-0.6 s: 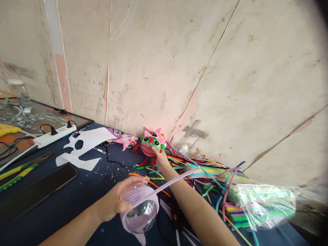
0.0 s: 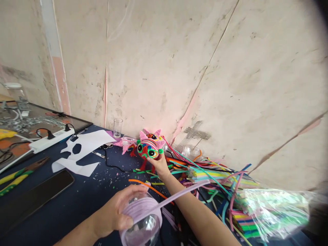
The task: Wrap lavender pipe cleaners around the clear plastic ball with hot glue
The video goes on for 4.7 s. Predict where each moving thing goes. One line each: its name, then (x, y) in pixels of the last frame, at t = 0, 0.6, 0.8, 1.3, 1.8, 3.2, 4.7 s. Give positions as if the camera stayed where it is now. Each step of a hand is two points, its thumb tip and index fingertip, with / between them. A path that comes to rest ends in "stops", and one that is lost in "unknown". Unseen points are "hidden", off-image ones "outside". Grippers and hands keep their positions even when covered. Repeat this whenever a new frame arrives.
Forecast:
clear plastic ball wrapped in lavender pipe cleaners: (141, 221) (141, 225) (141, 226) (141, 226) (138, 217) (111, 169) (114, 175)
red and green lion head craft with pink ears: (150, 148) (142, 147) (144, 145) (147, 152) (152, 154) stops
left hand: (131, 227)/(147, 191) (132, 230)/(147, 193) (132, 230)/(146, 192) (132, 231)/(147, 193) (130, 211)/(144, 186) (101, 168)/(112, 157) (104, 170)/(114, 160)
right hand: (147, 158)/(153, 147) (144, 155)/(146, 143) (145, 151)/(147, 143) (147, 156)/(149, 150) (158, 157)/(162, 153) outside outside

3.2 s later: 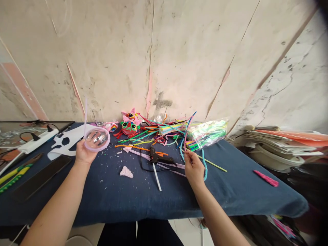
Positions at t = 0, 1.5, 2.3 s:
clear plastic ball wrapped in lavender pipe cleaners: (96, 139) (100, 141) (111, 147)
left hand: (87, 138)/(95, 132) (90, 138)/(97, 133) (99, 141)/(109, 133)
right hand: (185, 155)/(183, 153) (183, 153)/(184, 155) (174, 156)/(173, 155)

